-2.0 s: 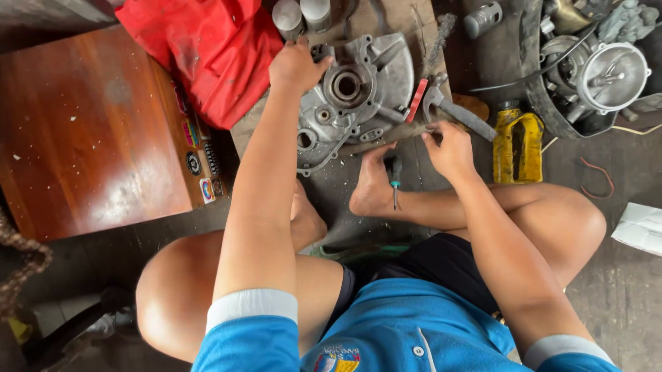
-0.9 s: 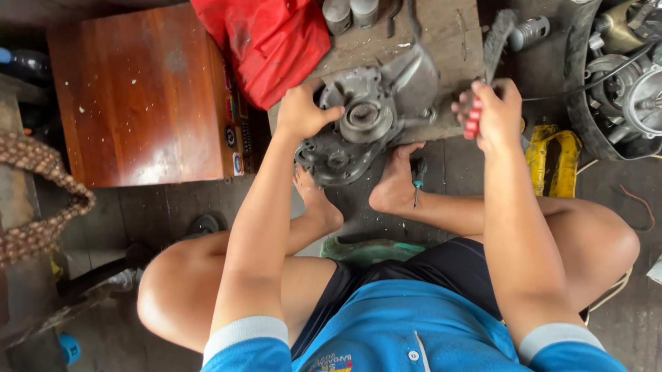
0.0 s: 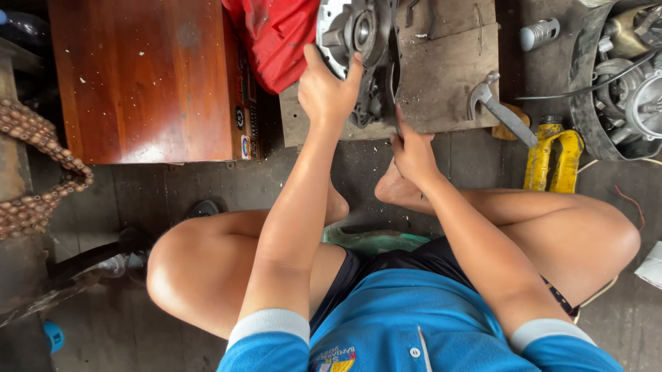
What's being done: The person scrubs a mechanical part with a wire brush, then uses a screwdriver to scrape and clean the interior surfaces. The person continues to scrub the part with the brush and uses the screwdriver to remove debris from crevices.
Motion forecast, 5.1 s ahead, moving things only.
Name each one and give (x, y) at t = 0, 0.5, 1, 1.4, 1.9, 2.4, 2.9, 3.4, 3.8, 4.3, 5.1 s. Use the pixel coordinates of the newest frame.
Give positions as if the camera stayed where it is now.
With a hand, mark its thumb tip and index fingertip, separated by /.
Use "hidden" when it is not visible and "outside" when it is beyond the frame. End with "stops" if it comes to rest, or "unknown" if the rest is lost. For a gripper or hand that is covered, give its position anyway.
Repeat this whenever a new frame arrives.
gray metal engine crankcase half: (360, 50) (386, 41) (382, 42) (373, 43) (367, 38) (360, 42) (367, 35) (386, 35) (379, 37) (366, 40) (391, 47)
red-handled wire brush: (396, 101) (401, 105) (408, 81) (397, 103) (395, 108) (398, 87) (406, 88) (415, 109) (415, 104) (405, 73) (435, 134)
left hand: (355, 56)/(322, 60) (393, 64)/(355, 56) (390, 57)/(346, 47) (375, 62)/(336, 56) (361, 59)/(322, 51) (359, 54)/(323, 59) (373, 52)/(332, 52) (396, 56)/(359, 50) (382, 52)/(342, 44) (364, 42)/(329, 44) (388, 61)/(351, 36)
right hand: (394, 136)/(398, 104) (408, 150)/(405, 117) (415, 138)/(404, 90) (412, 144)/(396, 102) (404, 151)/(396, 116) (408, 127)/(391, 88) (409, 120)/(399, 87) (417, 115)/(410, 89) (421, 123)/(406, 92) (409, 114)/(402, 71) (435, 152)/(428, 128)

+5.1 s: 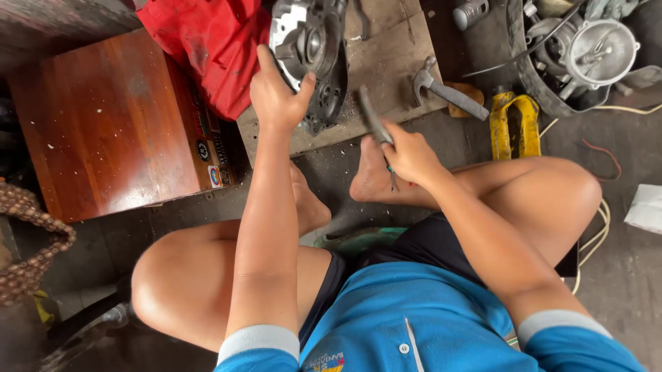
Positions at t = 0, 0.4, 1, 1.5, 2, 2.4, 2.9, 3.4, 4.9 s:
gray metal engine crankcase half: (312, 54) (335, 45) (336, 46) (336, 38) (345, 37) (328, 49) (329, 42) (340, 38) (360, 40)
red-handled wire brush: (376, 126) (359, 84) (378, 96) (375, 93) (375, 72) (400, 119) (373, 77) (379, 85) (383, 108)
left hand: (311, 68)/(273, 52) (338, 80)/(306, 54) (321, 67)/(301, 50) (324, 74)/(305, 62) (330, 73)/(311, 64) (302, 64)/(277, 36) (305, 59)/(298, 50) (319, 59)/(310, 53) (336, 50)/(318, 49)
right hand: (382, 143)/(372, 121) (393, 129)/(374, 92) (392, 110)/(368, 78) (374, 112)/(372, 76) (400, 102)/(380, 64) (409, 137)/(401, 106) (378, 115)/(380, 74) (389, 113)/(384, 72) (399, 144)/(383, 107)

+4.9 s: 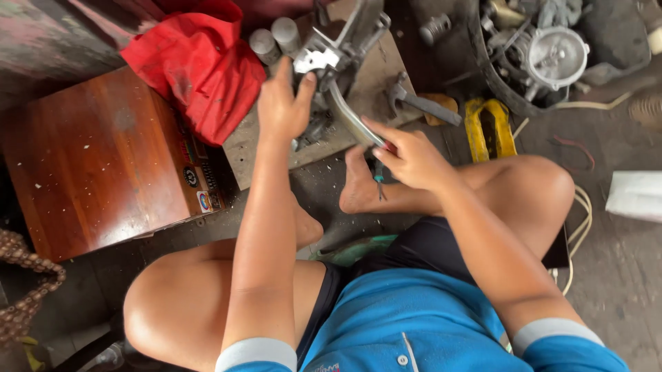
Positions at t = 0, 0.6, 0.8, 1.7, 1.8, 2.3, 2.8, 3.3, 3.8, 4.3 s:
gray metal engine crankcase half: (333, 64) (323, 76) (334, 78) (323, 63) (321, 61) (326, 58) (331, 70) (335, 67) (340, 72) (333, 76)
red-handled wire brush: (360, 124) (651, 183) hidden hidden hidden (493, 108) (358, 118) (343, 118) (351, 112) (362, 102)
left hand: (312, 74)/(296, 75) (302, 74)/(283, 52) (308, 73)/(303, 64) (291, 81)/(264, 57) (291, 84)/(264, 59) (320, 80)/(295, 67) (306, 107)/(287, 78) (297, 100)/(279, 56) (298, 94)/(284, 50) (306, 100)/(296, 82)
right hand: (378, 156)/(360, 123) (620, 201)/(622, 191) (502, 244)/(511, 230) (477, 223)/(480, 217) (487, 216)/(492, 209) (467, 137)/(478, 122) (367, 148)/(369, 135) (366, 145)/(360, 129) (380, 137)/(370, 117) (382, 140)/(378, 104)

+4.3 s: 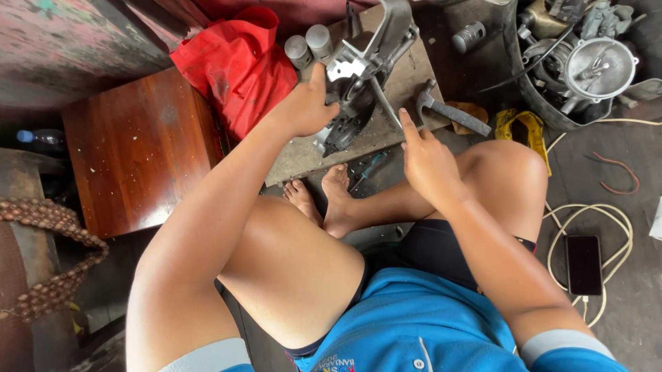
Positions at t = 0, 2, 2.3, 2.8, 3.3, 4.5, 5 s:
gray metal engine crankcase half: (362, 81) (345, 68) (358, 71) (343, 71) (350, 70) (348, 85) (349, 82)
red-handled wire brush: (388, 107) (411, 101) (411, 101) (402, 95) (405, 88) (408, 98) (408, 98)
left hand: (335, 104)/(325, 86) (323, 88)/(304, 79) (335, 91)/(318, 68) (320, 87)/(304, 81) (329, 81)/(312, 78) (334, 97)/(321, 85) (332, 97)/(328, 53)
right hand: (406, 145)/(404, 110) outside (611, 41)/(605, 30) (382, 141)/(396, 126) (389, 131)/(405, 113) (601, 91)/(596, 83) outside

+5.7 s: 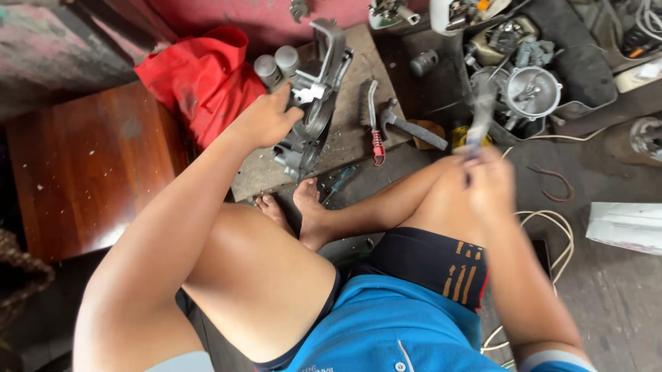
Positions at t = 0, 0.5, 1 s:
dark-handled metal scraping tool: (478, 126) (340, 137) (325, 128)
left hand: (300, 111)/(290, 97) (293, 116)/(280, 104) (288, 111)/(277, 95)
right hand: (469, 159)/(462, 149) (348, 162)/(340, 132) (337, 168)/(330, 139)

